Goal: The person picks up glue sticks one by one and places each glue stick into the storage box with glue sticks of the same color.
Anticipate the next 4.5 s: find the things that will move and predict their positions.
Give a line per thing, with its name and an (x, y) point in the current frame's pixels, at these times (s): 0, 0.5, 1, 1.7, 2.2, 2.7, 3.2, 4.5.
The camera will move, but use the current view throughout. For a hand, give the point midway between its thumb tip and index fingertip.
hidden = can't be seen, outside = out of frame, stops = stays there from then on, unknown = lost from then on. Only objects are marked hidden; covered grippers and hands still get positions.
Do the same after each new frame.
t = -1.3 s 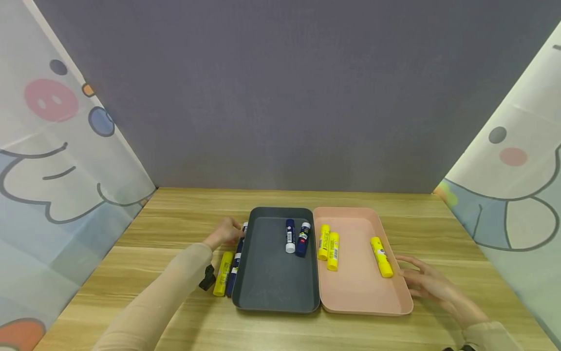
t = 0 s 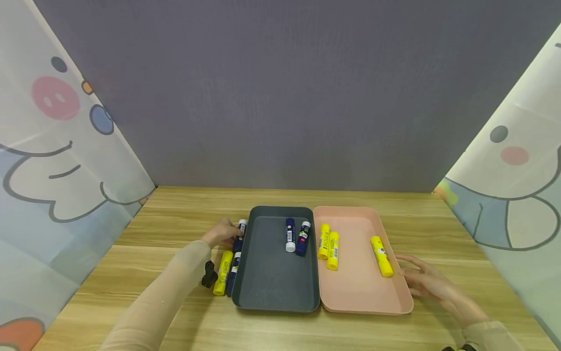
blue glue stick with white end: (240, 235) (239, 230) (239, 225) (253, 222) (266, 224) (273, 227) (276, 230) (278, 235)
left hand: (238, 240) (236, 231) (235, 223) (250, 220) (263, 222) (270, 226) (274, 229) (275, 234)

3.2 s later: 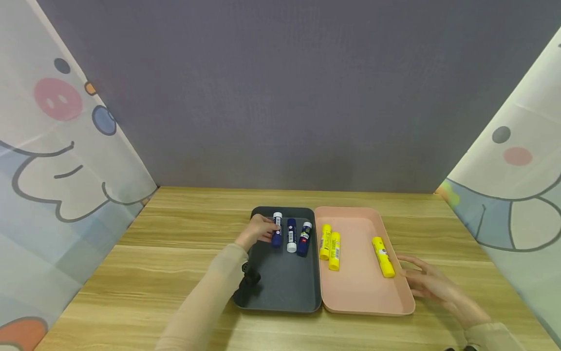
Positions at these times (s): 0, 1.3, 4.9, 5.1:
left hand: (275, 229) (276, 234) (224, 251) (220, 259)

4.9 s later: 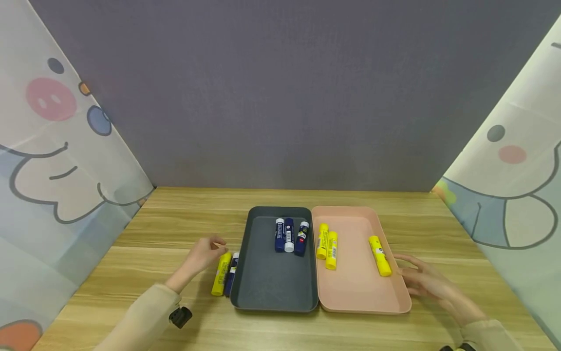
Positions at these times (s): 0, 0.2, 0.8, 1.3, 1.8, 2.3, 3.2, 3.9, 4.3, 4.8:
yellow glue stick: (222, 273) (222, 273) (221, 274) (221, 273) (221, 273) (221, 272) (225, 258) (241, 248) (255, 243) (272, 241)
left hand: (221, 252) (217, 259) (215, 269) (216, 271) (217, 272) (216, 269) (221, 255) (238, 242) (253, 239) (271, 237)

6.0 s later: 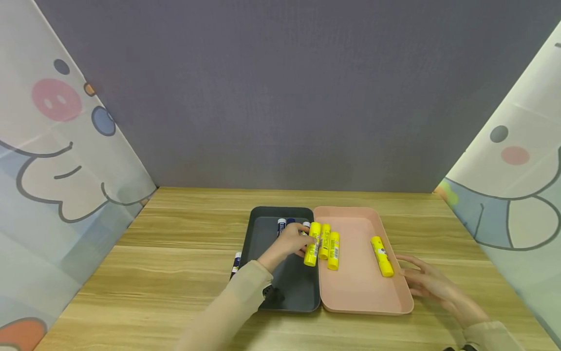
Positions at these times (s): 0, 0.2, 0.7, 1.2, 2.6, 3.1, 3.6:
yellow glue stick: (313, 244) (321, 246) (333, 244) (346, 240) (352, 252) (353, 255) (374, 263)
left hand: (314, 240) (322, 241) (336, 239) (350, 237) (355, 249) (356, 252) (358, 246)

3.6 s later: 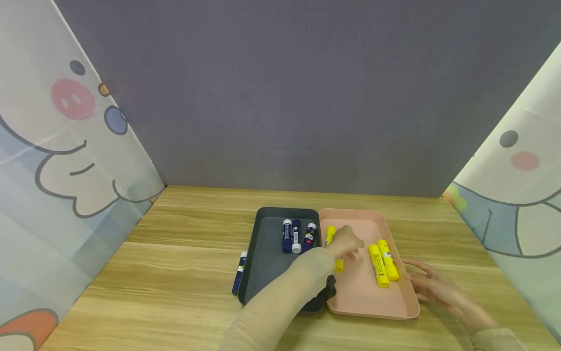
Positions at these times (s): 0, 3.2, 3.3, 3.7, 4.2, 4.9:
left hand: (363, 249) (243, 252) (240, 254) (235, 263) (235, 268) (236, 271)

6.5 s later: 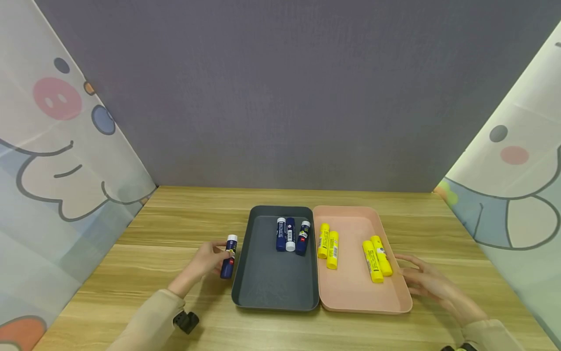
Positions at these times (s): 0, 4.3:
blue glue stick with white end: (229, 256) (270, 237)
left hand: (225, 254) (266, 235)

